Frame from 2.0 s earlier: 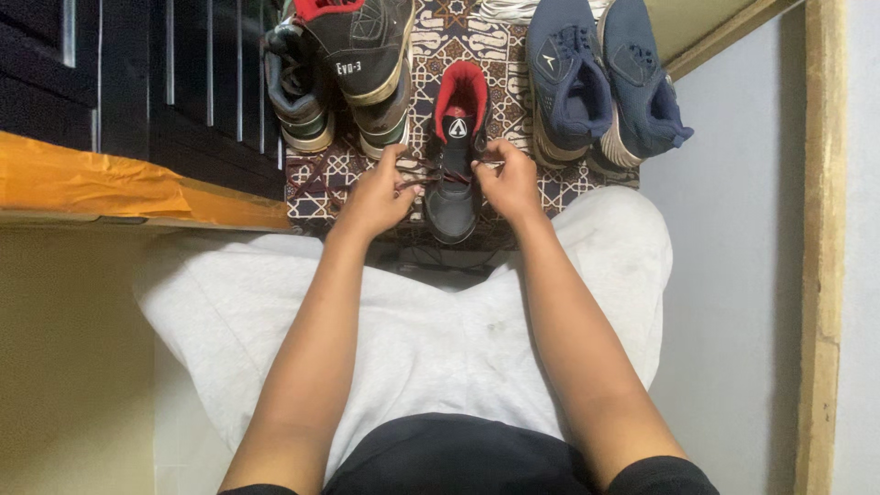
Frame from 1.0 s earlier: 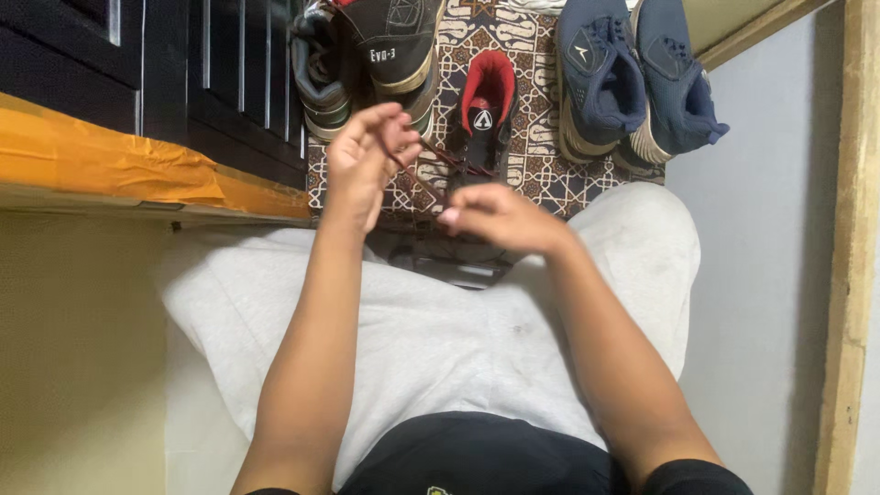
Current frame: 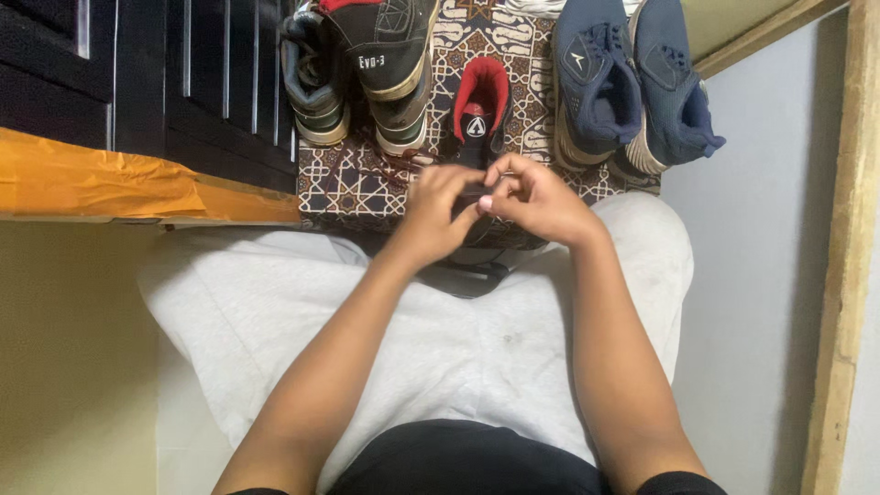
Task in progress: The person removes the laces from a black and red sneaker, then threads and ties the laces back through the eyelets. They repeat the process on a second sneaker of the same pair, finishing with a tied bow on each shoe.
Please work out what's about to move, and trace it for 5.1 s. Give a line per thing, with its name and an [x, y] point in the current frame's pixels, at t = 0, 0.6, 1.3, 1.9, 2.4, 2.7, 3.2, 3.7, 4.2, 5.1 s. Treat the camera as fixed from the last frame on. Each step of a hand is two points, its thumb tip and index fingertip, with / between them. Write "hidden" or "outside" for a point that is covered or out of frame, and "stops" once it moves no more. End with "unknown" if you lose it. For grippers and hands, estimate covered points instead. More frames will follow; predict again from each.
black sneaker with red lining: [476, 133] [476, 133] [476, 133] [476, 133] [483, 142] [481, 142] [479, 141] [485, 145] [477, 151] [477, 154]
dark red shoelace: [467, 182] [469, 175] [484, 175] [426, 162] [425, 160] [422, 163] [419, 165] [489, 169] [478, 180] [476, 182]
left hand: [481, 206]/[480, 183] [444, 188]/[443, 176] [475, 186]/[475, 169] [489, 186]/[490, 177] [478, 172]/[479, 167] [487, 169]/[486, 167] [487, 169]/[486, 164] [490, 186]/[479, 162] [478, 210]/[445, 142] [439, 169]/[441, 168]
right hand: [485, 205]/[490, 188] [508, 176]/[509, 177] [502, 174]/[506, 168] [497, 180]/[507, 168] [497, 170]/[504, 168] [502, 171]/[503, 174] [501, 171]/[503, 168] [566, 144]/[558, 146] [504, 187]/[513, 184] [547, 163]/[558, 146]

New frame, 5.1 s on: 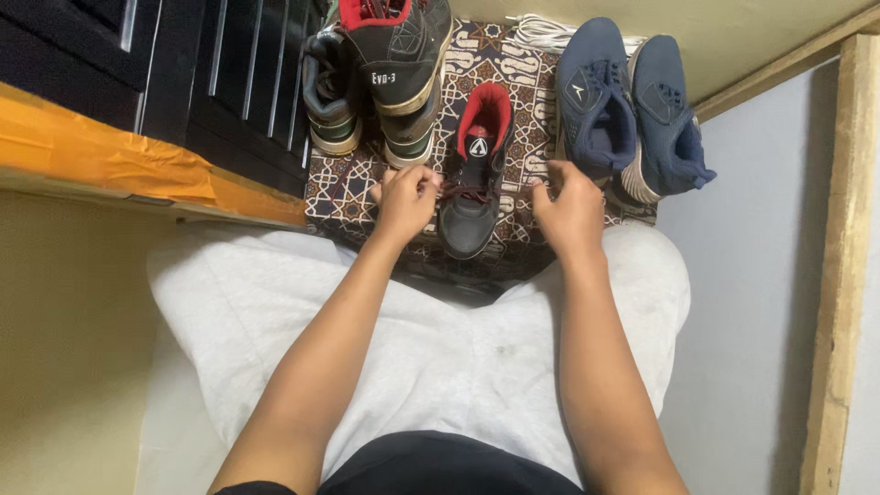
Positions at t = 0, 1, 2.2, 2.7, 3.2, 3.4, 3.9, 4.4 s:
right hand: [536, 180]/[547, 164] [509, 190]/[517, 176] [534, 191]/[538, 193] [493, 194]/[500, 183] [540, 191]/[543, 193] [518, 190]/[528, 178] [517, 190]/[519, 191] [497, 195]/[504, 185]

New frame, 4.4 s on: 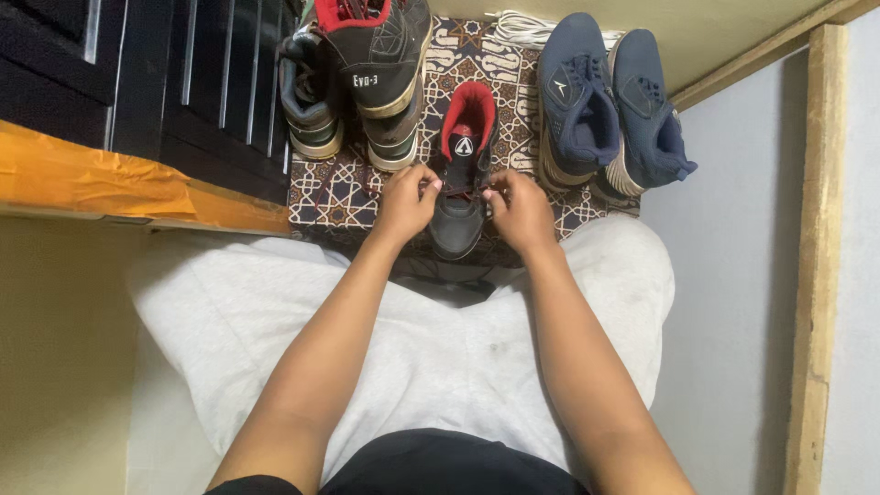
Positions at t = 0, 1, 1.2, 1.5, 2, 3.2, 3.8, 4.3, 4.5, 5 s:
dark red shoelace: [461, 193] [460, 191] [460, 190] [460, 191] [460, 197] [465, 185] [474, 191] [469, 159] [476, 150] [491, 178]
left hand: [439, 182]/[434, 180] [453, 207]/[453, 193] [453, 206]/[453, 192] [451, 207]/[455, 190] [452, 208]/[449, 195] [416, 169]/[407, 157] [460, 192]/[460, 189] [393, 152]/[401, 152] [385, 152]/[392, 154] [473, 219]/[486, 209]
right hand: [489, 194]/[495, 183] [465, 211]/[463, 199] [465, 212]/[462, 196] [467, 211]/[464, 193] [468, 211]/[467, 204] [522, 170]/[517, 182] [504, 192]/[499, 192] [614, 172]/[595, 161] [648, 177]/[640, 128] [578, 173]/[566, 176]

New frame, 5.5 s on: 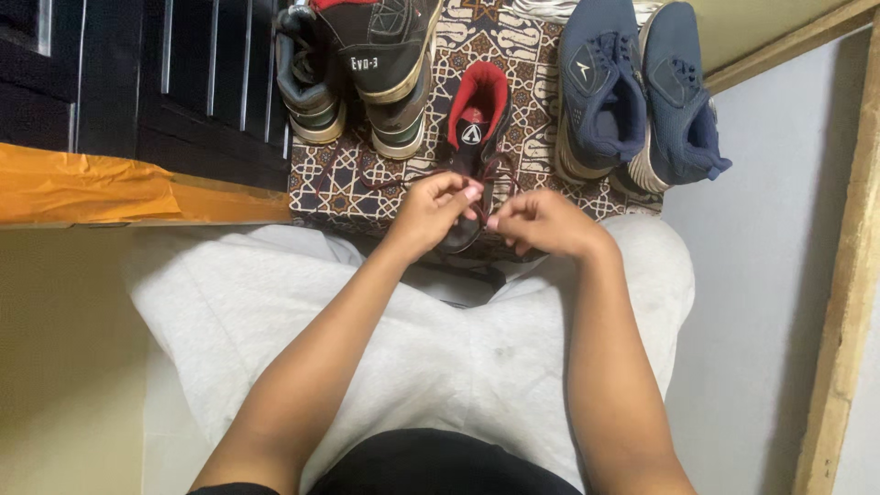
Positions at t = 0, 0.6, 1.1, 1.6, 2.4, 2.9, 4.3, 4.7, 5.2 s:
dark red shoelace: [485, 190] [495, 177] [506, 183] [462, 174] [460, 171] [459, 169] [390, 152] [451, 165] [445, 172]
left hand: [479, 194]/[480, 188] [488, 192]/[486, 193] [493, 198]/[491, 197] [459, 174]/[455, 175] [449, 163]/[447, 157] [449, 164]/[447, 159] [258, 96]/[264, 91] [440, 175]/[436, 154] [418, 150]/[420, 151]
right hand: [490, 227]/[494, 238] [506, 182]/[516, 150] [548, 162]/[559, 155] [467, 183]/[468, 183] [468, 170]/[472, 173] [467, 163]/[472, 173] [448, 169]/[476, 179] [442, 180]/[477, 175] [438, 196]/[503, 156]

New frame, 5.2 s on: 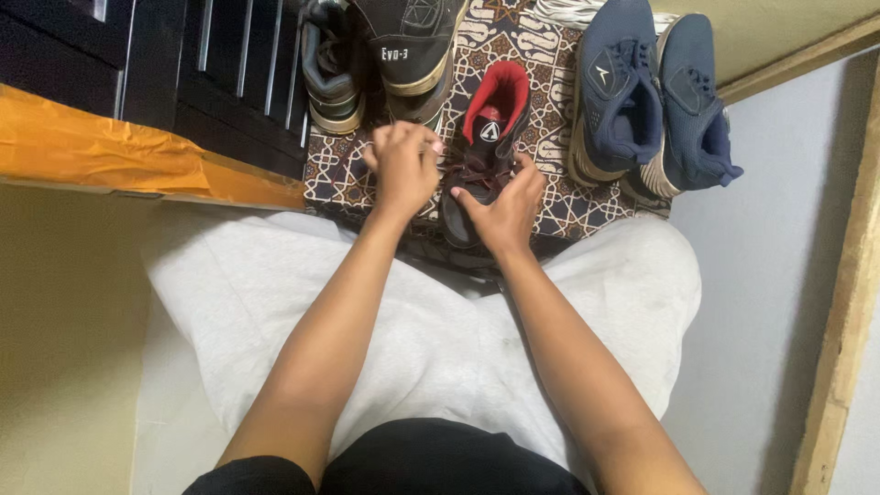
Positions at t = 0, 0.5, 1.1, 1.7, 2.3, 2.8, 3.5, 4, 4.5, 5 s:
dark red shoelace: [462, 168] [426, 137] [466, 163] [439, 154] [457, 166] [470, 187] [465, 154] [495, 154] [516, 177] [486, 183]
left hand: [437, 145]/[439, 146] [343, 97]/[331, 90] [455, 151]/[454, 148] [384, 113]/[378, 102] [446, 198]/[442, 160] [473, 174]/[480, 158] [411, 172]/[403, 160] [481, 161]/[476, 140] [504, 191]/[507, 181] [472, 212]/[482, 192]
right hand: [454, 192]/[520, 155] [454, 187]/[527, 151] [455, 190]/[538, 151] [469, 189]/[532, 151] [465, 190]/[527, 152] [442, 232]/[441, 216] [540, 174]/[537, 181] [530, 157]/[514, 160] [536, 149]/[517, 160] [500, 200]/[502, 201]

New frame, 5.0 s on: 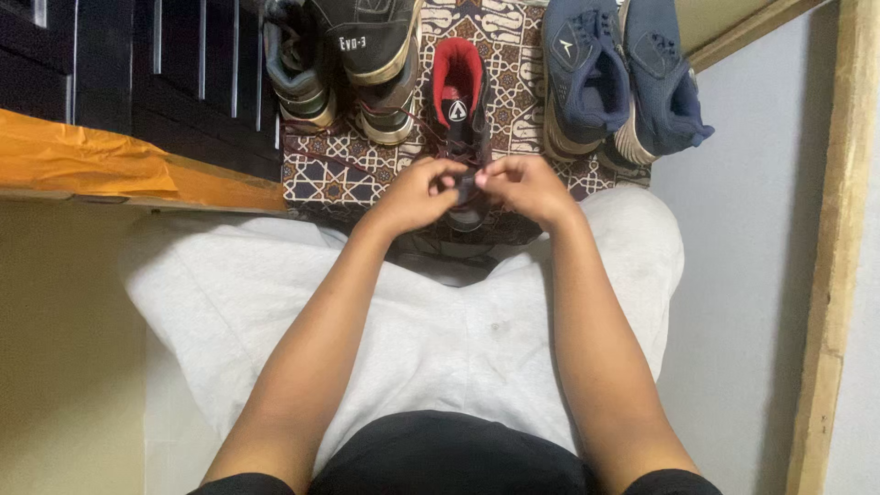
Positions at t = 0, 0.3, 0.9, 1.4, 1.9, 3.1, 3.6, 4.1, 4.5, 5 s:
dark red shoelace: [465, 168] [457, 157] [465, 147] [472, 149] [473, 153] [473, 149] [472, 148] [477, 147] [475, 149] [467, 157]
left hand: [454, 198]/[462, 177] [457, 168]/[456, 164] [461, 157]/[459, 151] [470, 153]/[467, 150] [470, 152]/[470, 147] [471, 149]/[473, 139] [468, 148]/[468, 137] [470, 150]/[469, 142] [466, 155]/[470, 143] [428, 152]/[417, 135]
right hand: [480, 182]/[483, 184] [452, 199]/[455, 195] [481, 149]/[486, 140] [485, 151]/[488, 143] [486, 151]/[489, 144] [486, 149]/[489, 137] [482, 151]/[486, 139] [487, 142]/[487, 137] [487, 146]/[488, 141] [526, 132]/[519, 134]

